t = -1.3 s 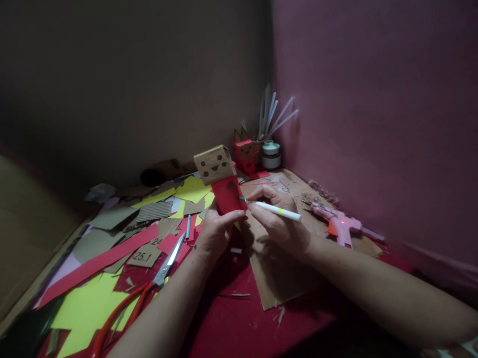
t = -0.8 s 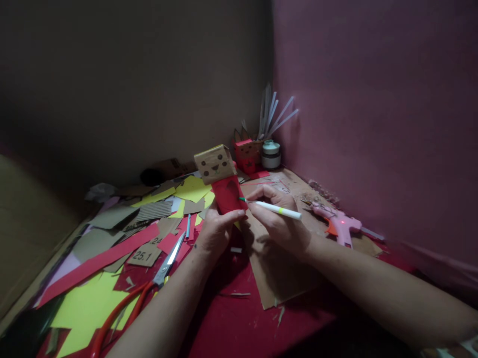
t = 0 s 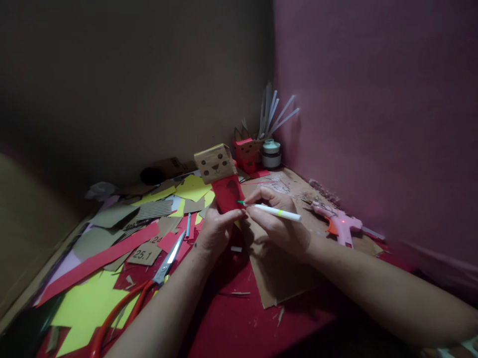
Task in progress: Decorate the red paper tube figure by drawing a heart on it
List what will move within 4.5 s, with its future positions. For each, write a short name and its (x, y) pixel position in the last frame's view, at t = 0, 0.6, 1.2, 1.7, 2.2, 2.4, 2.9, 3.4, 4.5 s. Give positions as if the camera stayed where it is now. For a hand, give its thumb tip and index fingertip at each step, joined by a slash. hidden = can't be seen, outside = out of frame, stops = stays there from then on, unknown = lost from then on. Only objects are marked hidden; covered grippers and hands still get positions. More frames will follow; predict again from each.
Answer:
right hand: (252, 209)/(249, 209) (254, 208)/(250, 208) (254, 204)/(250, 203) (252, 208)/(249, 208) (250, 204)/(247, 204) (249, 208)/(246, 209) (247, 209)/(245, 210) (248, 211)/(242, 214) (254, 194)/(251, 193)

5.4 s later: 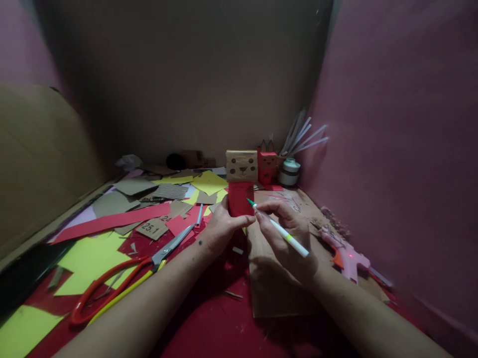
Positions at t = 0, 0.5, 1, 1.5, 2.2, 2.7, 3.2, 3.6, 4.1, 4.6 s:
red paper tube figure with cardboard head: (241, 183) (241, 181) (243, 182) (243, 183) (246, 184) (246, 185) (249, 188) (249, 187) (249, 189) (253, 190)
left hand: (258, 216)/(247, 200) (257, 216)/(248, 200) (257, 217)/(249, 200) (257, 218)/(250, 200) (257, 220)/(251, 200) (258, 220)/(249, 200) (259, 222)/(250, 202) (258, 221)/(250, 200) (258, 223)/(250, 201) (260, 225)/(253, 203)
right hand: (259, 217)/(257, 212) (259, 218)/(255, 220) (257, 217)/(253, 215) (259, 218)/(255, 215) (259, 221)/(254, 224) (259, 219)/(254, 221) (263, 215)/(259, 215) (262, 220)/(257, 222) (261, 220)/(256, 221) (265, 215)/(261, 214)

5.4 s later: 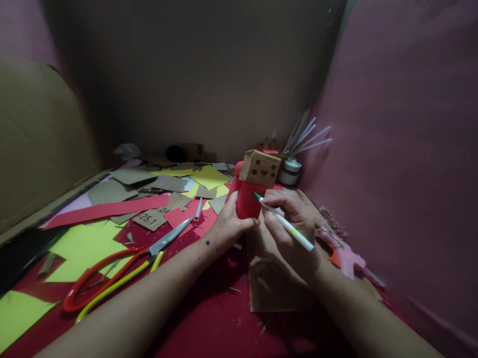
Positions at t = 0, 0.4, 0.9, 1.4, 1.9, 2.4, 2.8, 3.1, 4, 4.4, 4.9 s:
right hand: (267, 212)/(264, 208) (260, 218)/(256, 224) (264, 218)/(257, 221) (266, 214)/(261, 216) (270, 212)/(263, 212) stops

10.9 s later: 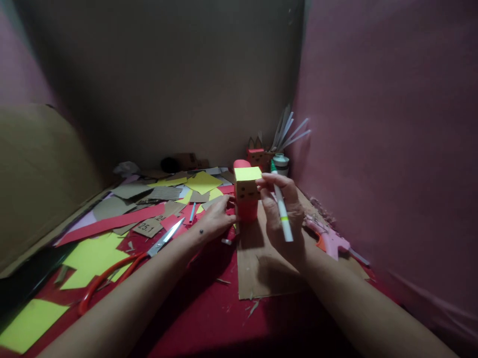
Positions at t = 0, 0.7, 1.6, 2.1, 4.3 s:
white marker with green tip: (282, 203) (274, 212) (268, 216) (228, 196) (221, 253)
small translucent white marker cap: (226, 242) (215, 217) (221, 222) hidden hidden
left hand: (243, 217)/(243, 204) (219, 220)/(215, 223) (228, 224)/(224, 227) (200, 206)/(198, 206) unknown
right hand: (264, 192)/(261, 181) (243, 212)/(245, 215) (230, 217)/(237, 224) (252, 195)/(259, 179) unknown

